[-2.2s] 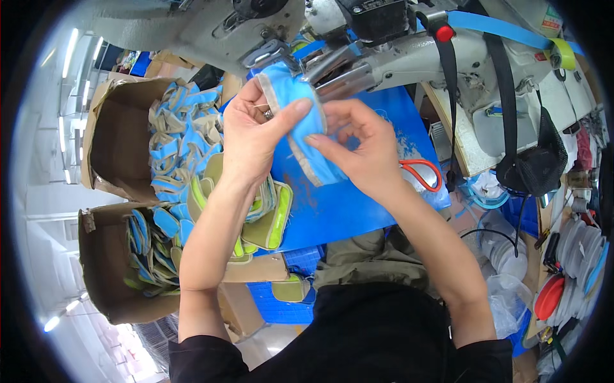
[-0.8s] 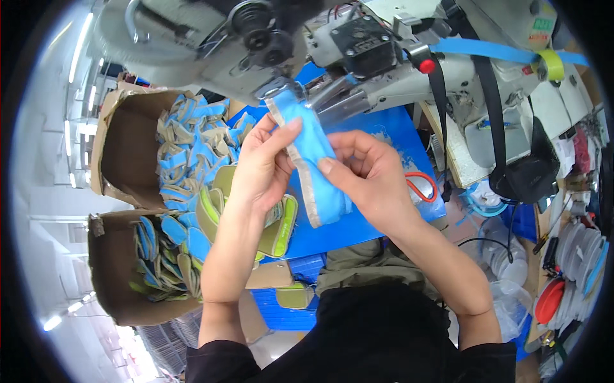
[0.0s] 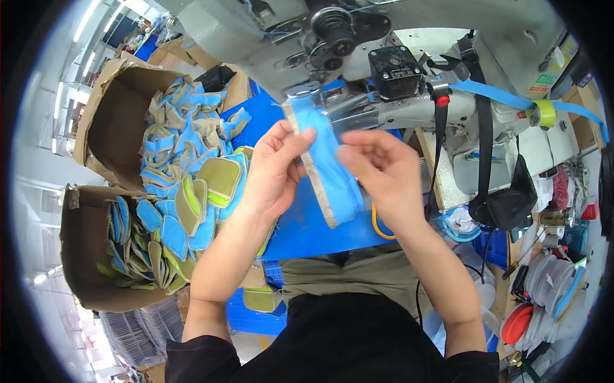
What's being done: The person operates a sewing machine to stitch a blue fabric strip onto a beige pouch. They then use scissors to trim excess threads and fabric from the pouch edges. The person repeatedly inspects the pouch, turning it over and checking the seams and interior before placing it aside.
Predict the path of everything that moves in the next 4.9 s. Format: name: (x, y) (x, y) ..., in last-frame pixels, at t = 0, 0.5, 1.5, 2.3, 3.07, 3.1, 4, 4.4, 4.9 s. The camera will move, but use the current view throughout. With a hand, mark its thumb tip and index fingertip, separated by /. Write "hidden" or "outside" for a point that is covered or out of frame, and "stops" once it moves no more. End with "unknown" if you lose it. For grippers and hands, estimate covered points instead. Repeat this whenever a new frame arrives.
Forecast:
green zip pouch with blue lining: (324, 161) (321, 165) (313, 139) (311, 114) (300, 207) (299, 210) (294, 208) (301, 205) (317, 228)
scissors with red and yellow handles: (382, 220) (382, 220) (382, 220) (382, 220) (368, 204) (370, 203) (347, 235) (383, 206) (375, 197)
left hand: (310, 134)/(309, 124) (322, 132)/(316, 116) (327, 127)/(318, 108) (311, 105)/(318, 107) (256, 200)/(272, 188) (255, 203)/(272, 191) (281, 197)/(289, 183) (324, 239)/(329, 225) (314, 270)/(324, 262)
right hand: (343, 150)/(347, 142) (328, 148)/(324, 136) (332, 141)/(329, 134) unknown

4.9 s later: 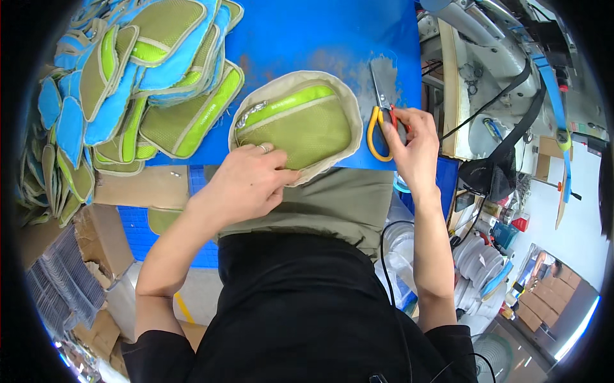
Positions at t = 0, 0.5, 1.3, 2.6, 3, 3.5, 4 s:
green zip pouch with blue lining: (296, 124) (299, 118) (298, 150) (327, 201) (325, 208) (325, 219) (328, 218)
left hand: (276, 188)/(294, 178) (322, 153)/(321, 128) (215, 127)/(225, 115) (329, 169)/(319, 191) (286, 171)/(280, 182) (282, 181)/(284, 180) (270, 174)/(311, 178)
right hand: (391, 125)/(401, 112) (354, 102)/(354, 95) (362, 132)/(363, 125) (348, 172)/(355, 189) (392, 143)/(378, 167) (370, 182)/(358, 209) (394, 154)/(376, 165)

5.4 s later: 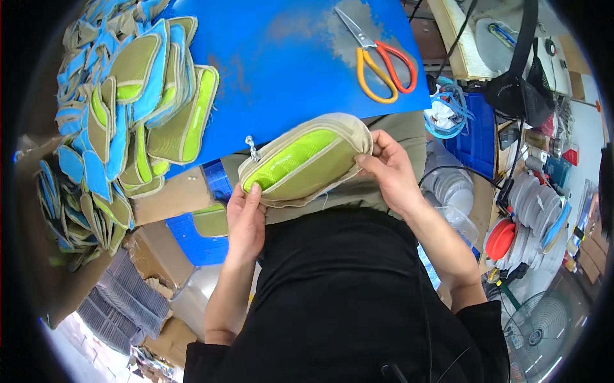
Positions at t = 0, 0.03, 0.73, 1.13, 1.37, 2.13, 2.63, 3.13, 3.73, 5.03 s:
green zip pouch with blue lining: (305, 161) (304, 161) (305, 145) (297, 136) (282, 115) (303, 123) (312, 101) (329, 98) (314, 98) (319, 133)
left hand: (250, 183)/(257, 167) (251, 187)/(257, 170) (262, 168)/(258, 150) (220, 192)/(222, 157) (202, 180)/(201, 136) (192, 126)/(226, 98) (208, 107)/(241, 80) (224, 89)/(264, 70) (218, 87)/(252, 66) (244, 162)/(271, 131)
right hand: (359, 155)/(357, 144) (359, 156)/(357, 145) (358, 176)/(344, 156) (384, 138)/(373, 97) (378, 127)/(361, 102) (411, 86)/(369, 73) (410, 64)/(373, 53) (418, 64)/(383, 55) (415, 61)/(371, 49) (407, 101)/(360, 91)

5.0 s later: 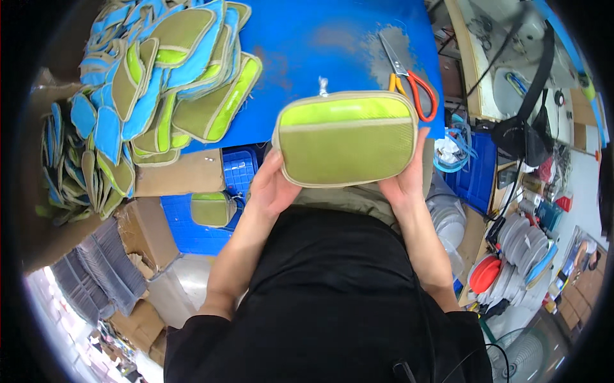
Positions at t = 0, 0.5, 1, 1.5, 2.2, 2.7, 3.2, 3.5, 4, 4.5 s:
green zip pouch with blue lining: (346, 140) (341, 139) (345, 144) (331, 137) (346, 121) (342, 115) (334, 120) (334, 117) (338, 110) (336, 129)
left hand: (273, 151)/(302, 128) (260, 124)/(295, 103) (265, 112)/(304, 105) (242, 109)/(282, 98) (248, 103)/(293, 89) (248, 109)/(288, 91) (230, 127)/(266, 103) (240, 110)/(276, 91) (223, 99)/(280, 77) (228, 131)/(266, 90)
right hand: (427, 127)/(387, 111) (424, 120)/(389, 108) (425, 108)/(396, 100) (409, 110)/(389, 99) (422, 99)/(399, 85) (425, 98)/(399, 82) (425, 115)/(393, 89) (421, 97)/(390, 85) (431, 75)/(395, 65) (443, 91)/(406, 76)

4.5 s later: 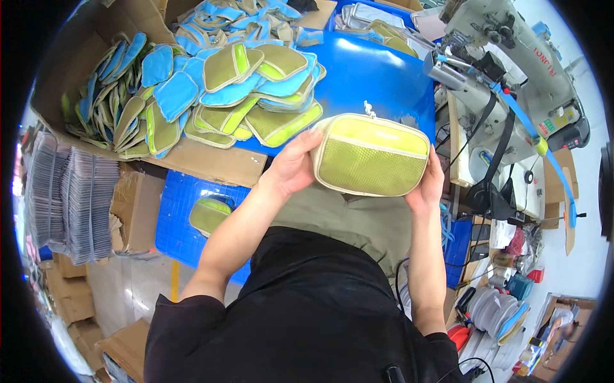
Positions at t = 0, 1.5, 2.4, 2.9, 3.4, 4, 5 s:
green zip pouch with blue lining: (370, 155) (352, 153) (352, 153) (356, 151) (358, 155) (354, 163) (357, 151)
left hand: (316, 127)/(339, 119) (293, 124)/(316, 124) (297, 128)/(320, 127) (292, 127)/(314, 125) (301, 132)/(320, 130) (296, 137)/(312, 133) (313, 151)/(303, 148)
right hand: (432, 148)/(413, 136) (407, 150)/(393, 144) (409, 156)/(396, 147) (399, 157)/(394, 142) (397, 163)/(394, 149) (400, 157)/(391, 152) (384, 169)/(387, 164)

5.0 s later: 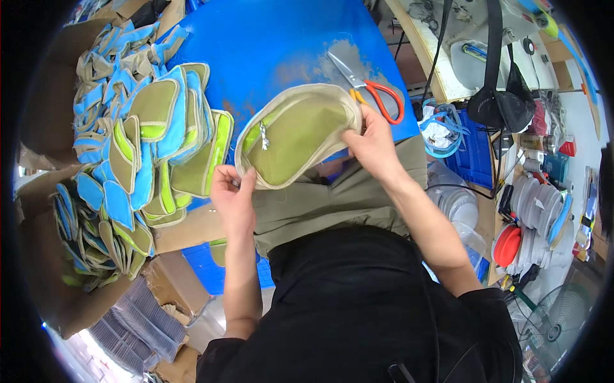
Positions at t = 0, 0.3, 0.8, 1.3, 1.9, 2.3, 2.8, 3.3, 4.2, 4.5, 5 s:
green zip pouch with blue lining: (297, 136) (288, 137) (284, 142) (299, 138) (299, 149) (290, 179) (274, 155) (274, 155) (253, 129) (258, 133) (256, 127)
left hand: (251, 170)/(239, 178) (249, 166)/(232, 163) (263, 188)/(270, 170) (245, 173)/(248, 161) (284, 204)/(281, 198) (253, 165)/(261, 153) (281, 164)/(277, 150) (280, 163)/(274, 147) (269, 159)/(255, 132) (229, 131)/(227, 129) (204, 133)/(218, 114)
right hand: (345, 135)/(345, 124) (343, 152)/(346, 110) (341, 145)/(345, 137) (342, 112)/(363, 124) (351, 124)/(355, 122) (338, 192)/(342, 178) (326, 185)/(330, 170) (325, 187)/(329, 172) (298, 164)/(296, 144) (306, 173)/(304, 167) (310, 157)/(312, 151)

